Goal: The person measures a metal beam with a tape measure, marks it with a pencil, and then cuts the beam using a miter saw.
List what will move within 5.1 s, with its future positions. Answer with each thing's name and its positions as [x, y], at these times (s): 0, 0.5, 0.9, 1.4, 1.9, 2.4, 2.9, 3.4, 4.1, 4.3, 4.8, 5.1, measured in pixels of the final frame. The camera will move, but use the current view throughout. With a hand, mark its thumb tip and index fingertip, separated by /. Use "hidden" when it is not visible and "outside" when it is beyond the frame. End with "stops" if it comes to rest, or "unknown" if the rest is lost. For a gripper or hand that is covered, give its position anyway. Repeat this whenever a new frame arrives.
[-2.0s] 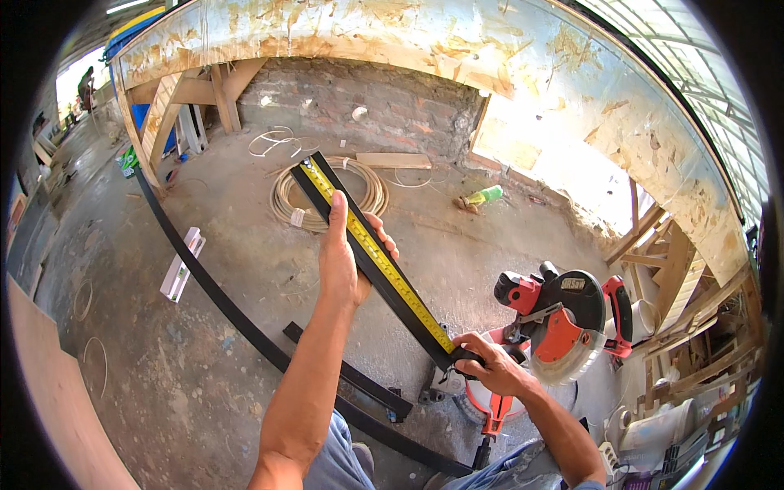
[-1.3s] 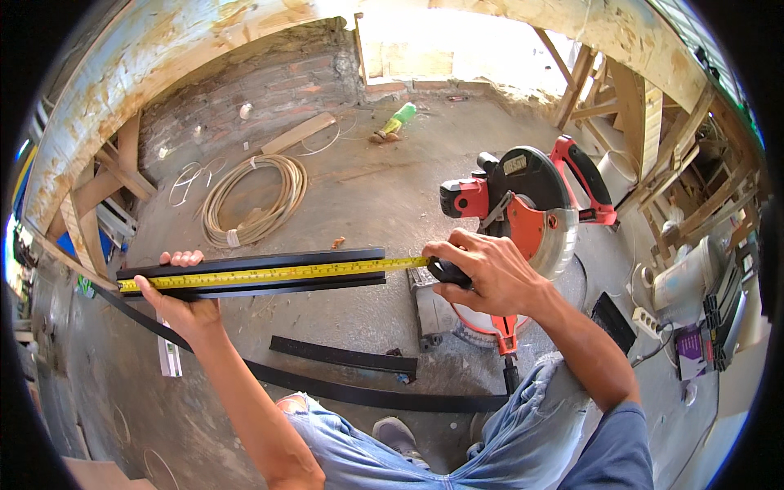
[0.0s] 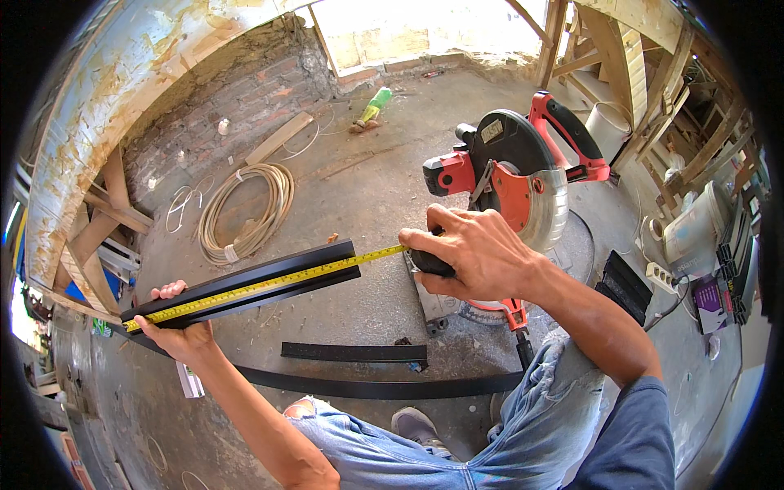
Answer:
short black metal beam: [240, 287] [241, 286] [240, 285] [239, 287] [299, 298] [321, 337] [270, 261] [181, 307] [296, 223] [396, 217] [428, 233] [421, 229]
short black metal beam: [354, 353] [354, 353] [354, 353] [354, 353] [354, 353] [354, 353] [353, 354] [358, 329] [526, 231] [527, 214] [451, 238] [443, 233]
black and yellow tape measure: [431, 261] [433, 261] [434, 260] [432, 260] [430, 235] [471, 348] [472, 354] [473, 362] stops
left hand: [135, 314]/[156, 294] [136, 314]/[157, 293] [137, 314]/[158, 292] [134, 315]/[157, 293] [212, 263]/[247, 267] [255, 308]/[272, 319] [212, 217]/[231, 226] [66, 369]/[74, 287] [252, 219]/[299, 178] [402, 218]/[417, 198] [433, 246]/[449, 218] [427, 249]/[452, 227]
right hand: [428, 277]/[412, 237] [429, 278]/[412, 236] [429, 276]/[413, 235] [429, 276]/[411, 237] [415, 243]/[412, 199] [472, 365]/[465, 338] [389, 367]/[385, 346] [430, 364]/[416, 339] [471, 321]/[478, 292] [452, 291]/[464, 265] [436, 300]/[447, 270] [435, 299]/[443, 272]

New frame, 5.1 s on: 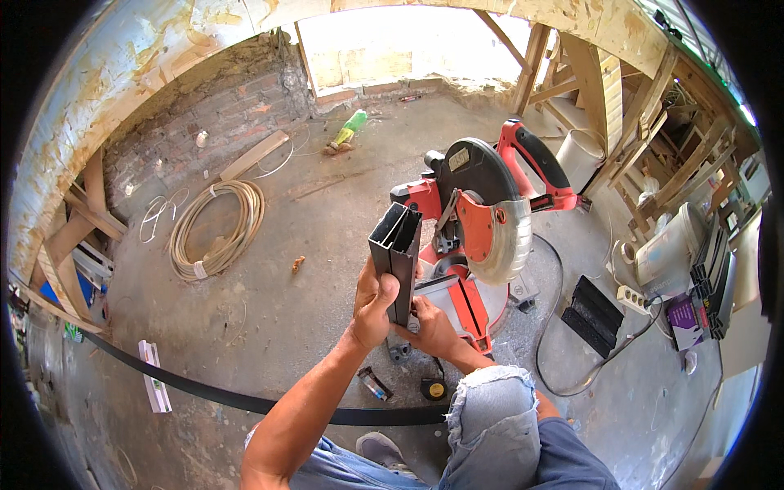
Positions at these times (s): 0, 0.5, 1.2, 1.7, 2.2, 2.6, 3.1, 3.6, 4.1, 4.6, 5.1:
short black metal beam: [383, 257] [388, 258] [385, 255] [380, 255] [375, 251] [210, 274] [179, 267] [344, 332] [372, 317] [380, 317] [379, 314]
short black metal beam: [404, 262] [408, 263] [403, 261] [401, 264] [394, 252] [380, 321] [340, 363] [343, 389] [355, 392] stops
left hand: [385, 279]/[413, 257] [394, 282]/[414, 259] [396, 283]/[412, 254] [389, 284]/[409, 258] [379, 268]/[398, 249] [117, 265]/[150, 232] [146, 247]/[179, 247] [387, 335]/[386, 301] [429, 322]/[447, 299] [427, 318]/[445, 298] [419, 314]/[439, 293]
right hand: [398, 326]/[407, 299] [398, 327]/[407, 302] [396, 330]/[406, 302] [394, 331]/[404, 305] [394, 332]/[404, 303] [428, 385]/[434, 355] [413, 396]/[416, 374] [394, 404]/[396, 381] [528, 324]/[537, 311] [555, 136]/[562, 131] [512, 139]/[522, 148]

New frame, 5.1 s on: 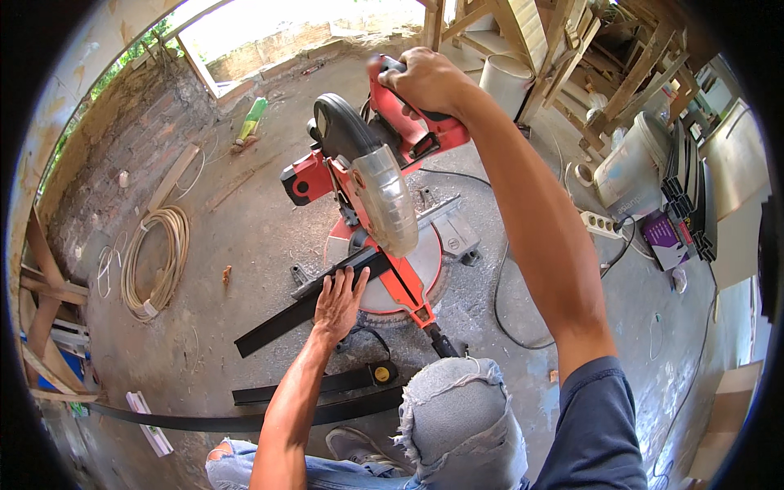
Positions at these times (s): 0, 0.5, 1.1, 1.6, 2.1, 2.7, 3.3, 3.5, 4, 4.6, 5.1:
red and black miter saw: [370, 194] [398, 224] [416, 234] [416, 234] [410, 227] [406, 227] [404, 227] [403, 223] stops
left hand: [351, 295]/[365, 268] [357, 294]/[369, 267] [363, 292]/[372, 268] [369, 288]/[374, 267] stops
right hand: [380, 78]/[401, 85] [472, 207]/[482, 173] [489, 251]/[503, 223] [490, 250]/[500, 231] [489, 231]/[483, 203] [502, 190]/[472, 204] [505, 181]/[470, 205] [500, 172]/[473, 200] [488, 149]/[467, 189] [488, 151]/[466, 192] [489, 163]/[468, 194]

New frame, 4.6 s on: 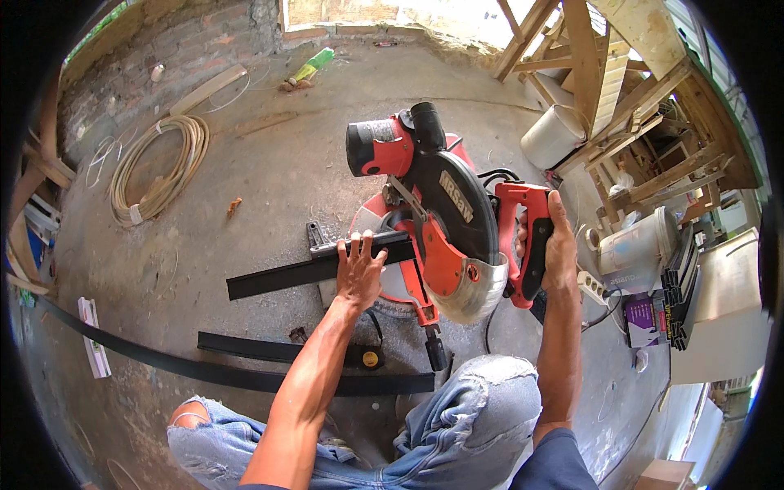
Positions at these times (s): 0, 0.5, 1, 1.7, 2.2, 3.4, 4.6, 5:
red and black miter saw: [441, 214] [440, 218] [441, 219] [440, 222] [440, 223] [441, 226] [441, 231] [439, 236]
right hand: [561, 192]/[523, 217] [557, 202]/[524, 220] [557, 209]/[523, 220] [560, 216]/[519, 236] [561, 220]/[518, 239] [555, 224]/[519, 234] [551, 241]/[515, 250] [548, 263]/[506, 271]

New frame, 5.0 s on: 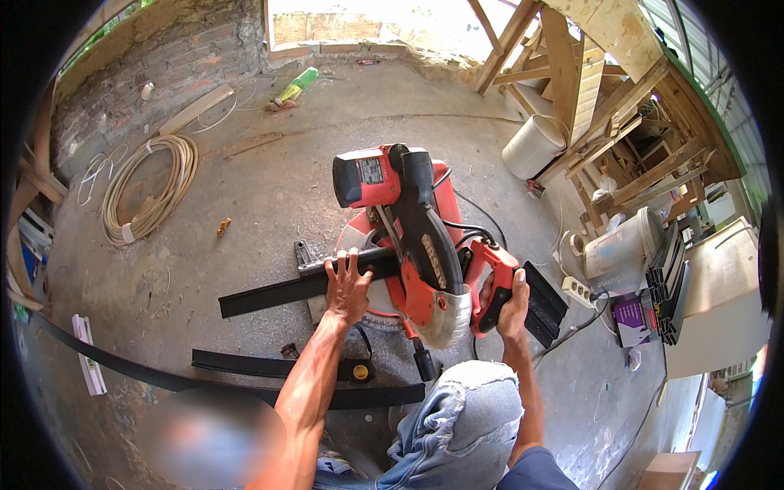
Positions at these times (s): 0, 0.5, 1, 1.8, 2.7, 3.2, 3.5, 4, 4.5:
short black metal beam: [307, 288] [306, 288] [306, 288] [312, 284] [294, 280] [98, 227] [116, 229] [128, 228] [146, 241]
black and yellow tape measure: [360, 371] [360, 371] [360, 371] [360, 371] [360, 368] [322, 250] [214, 217] [324, 271] [374, 318]
red and black miter saw: [420, 251] [422, 232] [421, 249] [416, 206] [409, 198] stops
left hand: [365, 286]/[369, 271] [363, 287]/[369, 269] [364, 287]/[369, 269] [337, 291]/[335, 262] [262, 308]/[271, 283] [176, 245]/[171, 220] [183, 223]/[188, 209] [175, 220]/[176, 217] [141, 229]/[190, 218]
right hand: [528, 272]/[488, 282] [536, 209]/[498, 234] [530, 268]/[490, 274] [521, 130]/[500, 137] [359, 379]/[347, 358] [317, 290]/[309, 222] [216, 258]/[223, 186] [324, 293]/[316, 248] [373, 322]/[363, 303]

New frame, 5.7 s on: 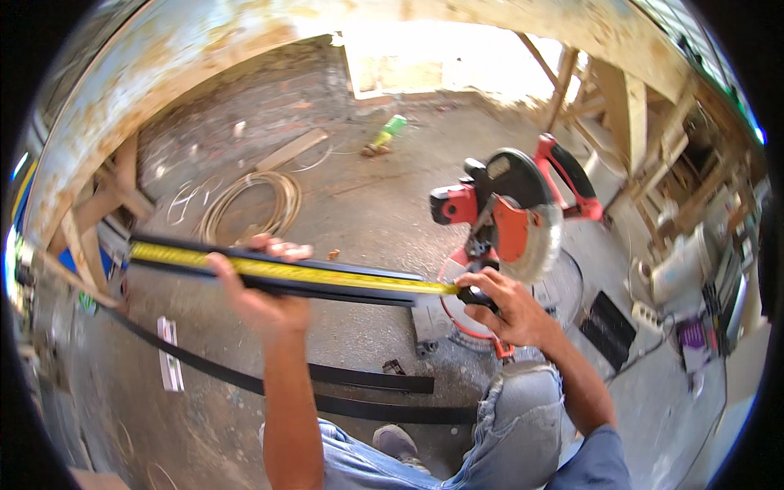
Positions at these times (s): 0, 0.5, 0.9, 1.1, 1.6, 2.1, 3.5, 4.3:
short black metal beam: [272, 273] [279, 280] [280, 277] [281, 276] [286, 270] [292, 272] [242, 254] [542, 231]
short black metal beam: [361, 379] [361, 379] [361, 379] [361, 379] [361, 379] [361, 379] [410, 241] [556, 236]
black and yellow tape measure: [478, 295] [495, 300] [498, 299] [499, 300] [489, 291] hidden hidden [520, 373]
left hand: [209, 260]/[260, 241] [186, 268]/[232, 248] [188, 269]/[232, 245] [189, 269]/[234, 245] [219, 261]/[295, 234] [264, 240]/[305, 241] [265, 251]/[270, 244] [528, 321]/[506, 262]
right hand: [469, 312]/[462, 283] [482, 319]/[481, 282] [485, 317]/[483, 281] [485, 317]/[483, 280] [480, 310]/[474, 274] [447, 379]/[451, 357] [424, 332]/[425, 313] [529, 354]/[554, 319]

